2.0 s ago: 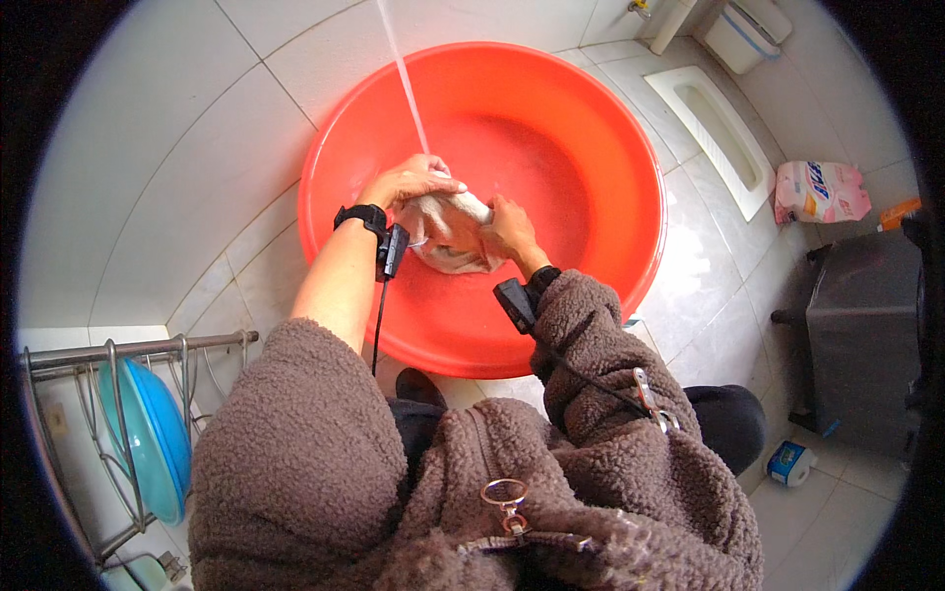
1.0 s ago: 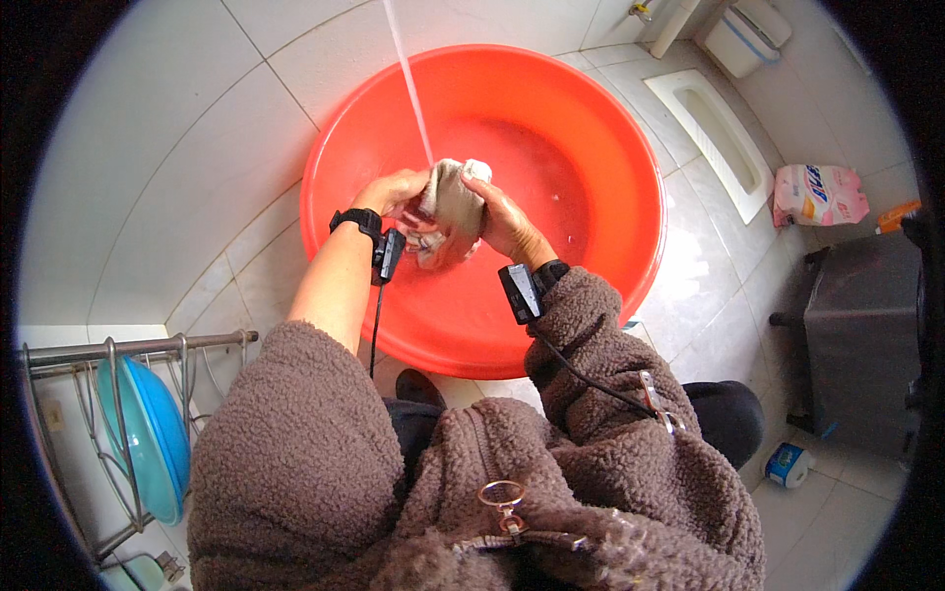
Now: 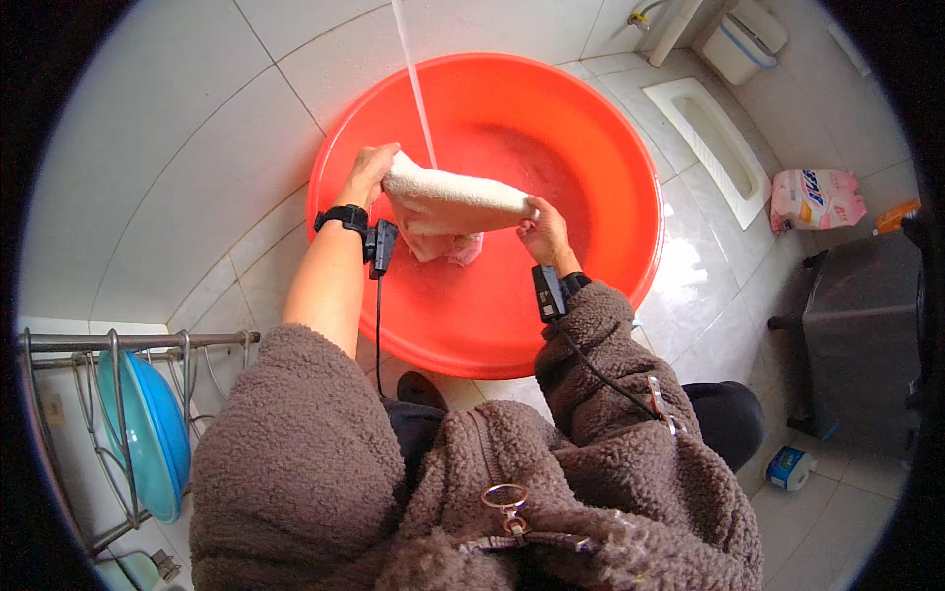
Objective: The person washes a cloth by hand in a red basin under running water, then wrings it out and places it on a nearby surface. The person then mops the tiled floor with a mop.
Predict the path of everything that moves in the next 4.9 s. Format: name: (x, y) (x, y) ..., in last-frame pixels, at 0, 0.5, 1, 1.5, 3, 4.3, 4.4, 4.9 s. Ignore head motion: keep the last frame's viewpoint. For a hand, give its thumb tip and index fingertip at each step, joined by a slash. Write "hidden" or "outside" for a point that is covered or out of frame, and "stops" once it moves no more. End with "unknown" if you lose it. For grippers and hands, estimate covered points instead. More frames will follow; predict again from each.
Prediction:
beige cloth: (455, 201) (449, 213) (497, 174) (539, 141) (464, 218) (469, 241) (463, 238) (474, 229)
left hand: (397, 142)/(404, 152) (404, 150)/(391, 143) (430, 111)/(417, 128) (427, 68)/(425, 66) (415, 185)/(421, 170) (394, 216)/(391, 202) (402, 222)/(403, 208) (453, 278)/(458, 224)
right hand: (530, 195)/(527, 199) (522, 213)/(533, 230) (623, 120)/(604, 130) (681, 103)/(670, 101) (530, 190)/(527, 186) (518, 237)/(520, 213) (483, 252)/(479, 217) (462, 268)/(462, 227)

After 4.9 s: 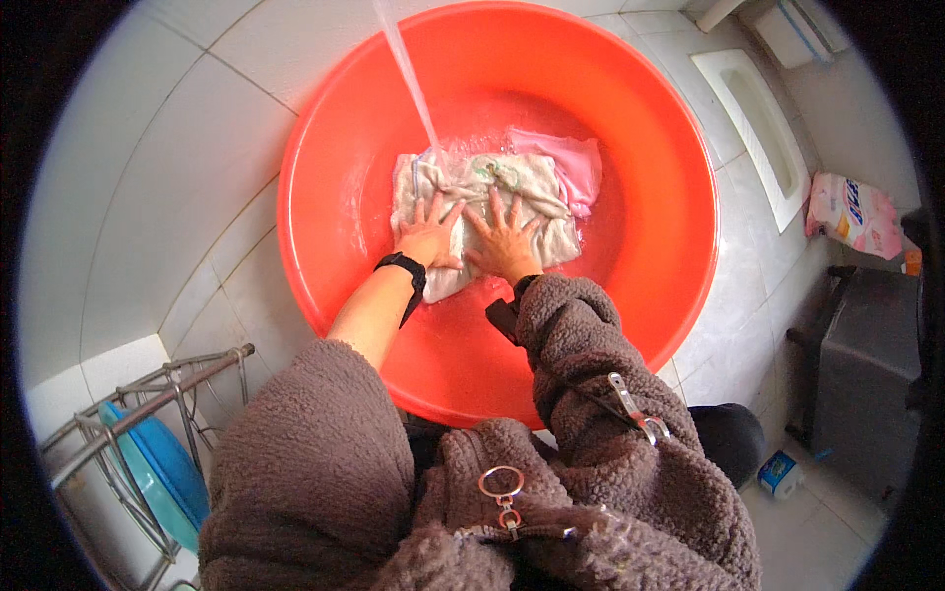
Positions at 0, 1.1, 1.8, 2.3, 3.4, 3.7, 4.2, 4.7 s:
beige cloth: (480, 211) (474, 196) (468, 192) (449, 175) (424, 223) (473, 224) (465, 226) (430, 224)
left hand: (456, 270)/(461, 204) (435, 286)/(450, 237) (400, 156)/(400, 159) (377, 106)/(389, 112) (420, 184)/(439, 194) (424, 192)/(411, 187) (401, 201)/(392, 204) (404, 181)/(392, 175)
right hand: (465, 256)/(466, 209) (521, 252)/(507, 225) (546, 158)/(544, 151) (556, 131)/(535, 137) (405, 188)/(418, 183) (536, 208)/(559, 215) (522, 231)/(537, 231) (459, 219)/(479, 217)

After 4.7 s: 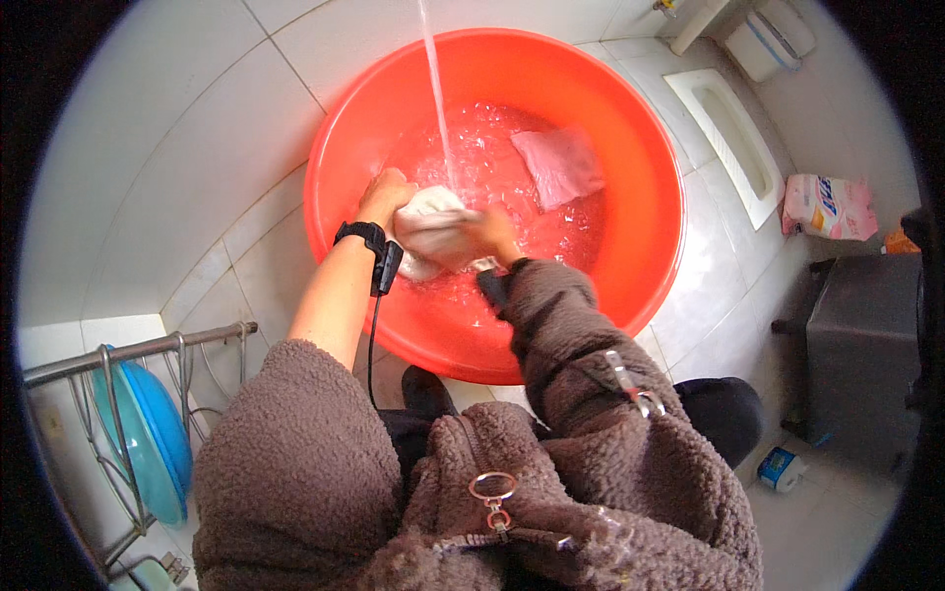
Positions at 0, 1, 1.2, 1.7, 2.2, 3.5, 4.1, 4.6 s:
beige cloth: (433, 229) (485, 219) (465, 234) (456, 207) (483, 209) (440, 198) (455, 204) (460, 203)
left hand: (412, 188)/(401, 184) (405, 183)/(391, 182) (407, 180)/(396, 179) (421, 175)/(427, 184) (422, 158)/(420, 169) (434, 157)/(446, 170) (419, 185)/(409, 193) (439, 174)/(432, 186)
right hand: (459, 225)/(476, 225) (416, 238)/(423, 224) (524, 215)/(535, 221) (420, 173)/(414, 182) (540, 202)/(554, 204) (449, 167)/(466, 181) (440, 229)/(457, 224) (460, 187)/(441, 185)

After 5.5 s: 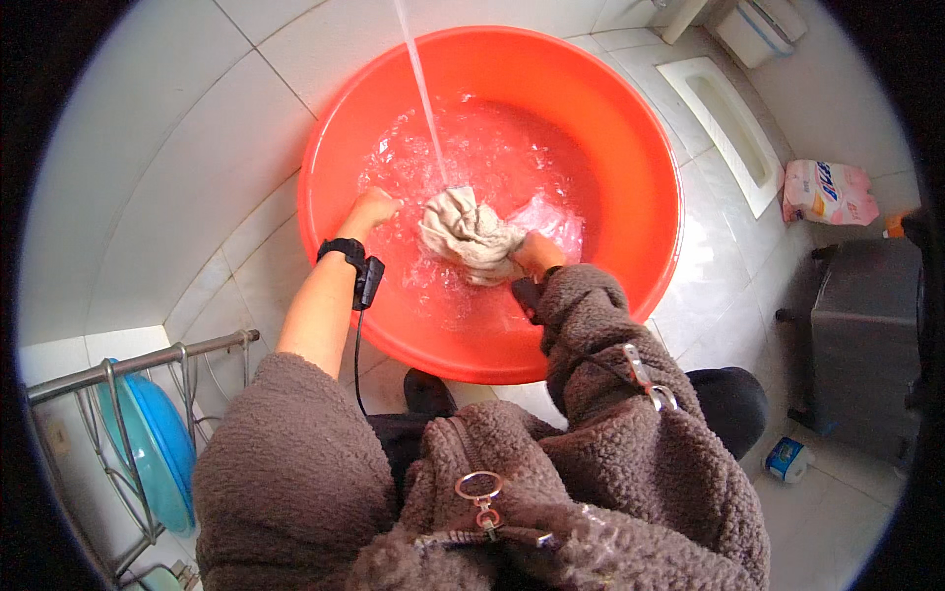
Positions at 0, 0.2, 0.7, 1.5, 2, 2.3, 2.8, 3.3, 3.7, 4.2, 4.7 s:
beige cloth: (470, 236) (440, 217) (487, 228) (503, 216) (494, 220) (478, 205) (434, 186) (452, 224) (412, 209) (488, 204) (425, 184)
left hand: (401, 201)/(390, 204) (419, 196)/(407, 200) (427, 190)/(420, 203) (421, 180)/(412, 184) (416, 191)/(406, 187) (429, 176)/(431, 189) (430, 150)/(440, 158) (423, 184)/(408, 190) (401, 168)/(417, 177) (416, 165)/(405, 168) (419, 167)/(436, 181)
right hand: (496, 255)/(507, 254) (439, 245)/(451, 233) (494, 198)/(502, 200) (555, 213)/(567, 209) (550, 212)/(548, 218) (484, 193)/(486, 184) (434, 151)/(453, 159) (507, 200)/(515, 194) (403, 165)/(398, 173) (558, 193)/(578, 202) (426, 144)/(416, 165)

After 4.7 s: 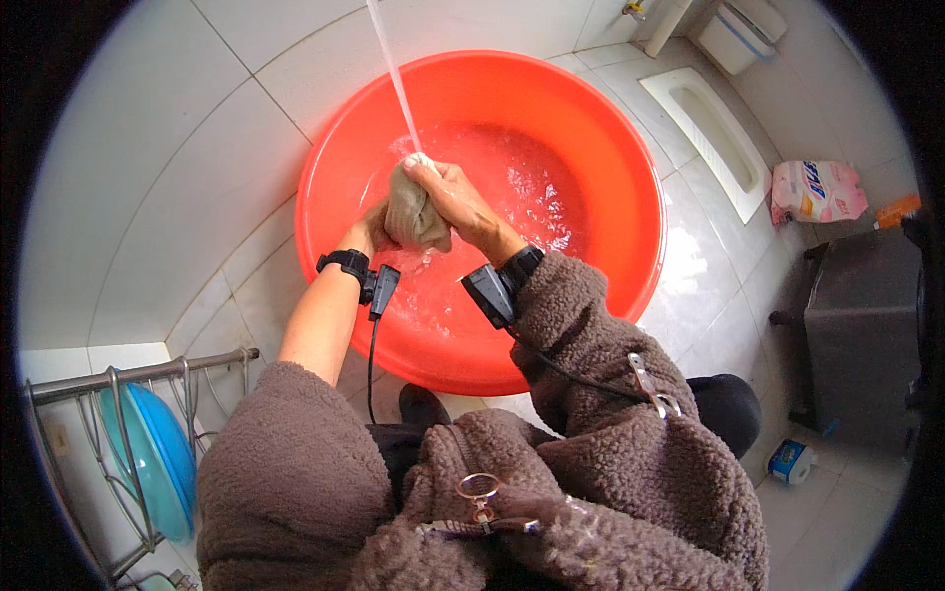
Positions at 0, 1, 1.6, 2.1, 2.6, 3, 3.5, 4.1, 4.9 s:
beige cloth: (415, 207) (418, 224) (472, 231) (474, 237) (447, 259) (479, 245) (449, 179) (482, 201) (499, 262)
left hand: (410, 190)/(426, 203) (404, 188)/(419, 205) (398, 220)/(386, 224) (400, 225)/(386, 232) (393, 223)/(380, 223) (405, 216)/(402, 219) (403, 165)/(435, 182) (439, 155)/(484, 171) (501, 305)/(469, 225)
right hand: (414, 168)/(406, 188) (423, 182)/(411, 196) (525, 230)/(554, 214) (522, 239)/(537, 243) (501, 245)/(513, 234) (470, 229)/(479, 218) (487, 151)/(466, 134) (540, 155)/(495, 153) (517, 234)/(500, 239)

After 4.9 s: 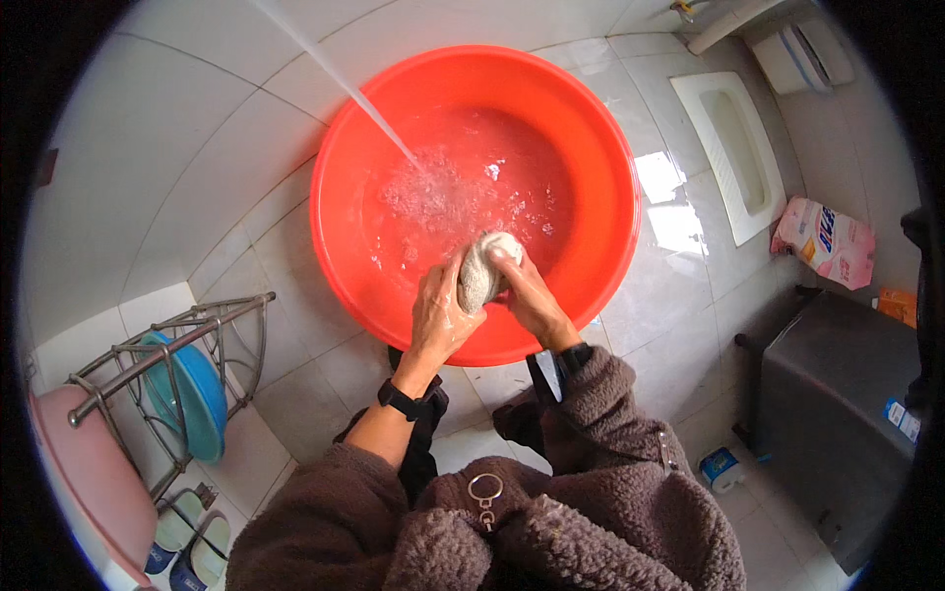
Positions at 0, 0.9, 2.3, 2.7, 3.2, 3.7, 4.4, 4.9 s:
beige cloth: (484, 269) (304, 338) hidden outside hidden hidden hidden hidden
left hand: (480, 303)/(463, 240) (307, 372)/(285, 334) unknown
right hand: (502, 252)/(491, 239) outside unknown

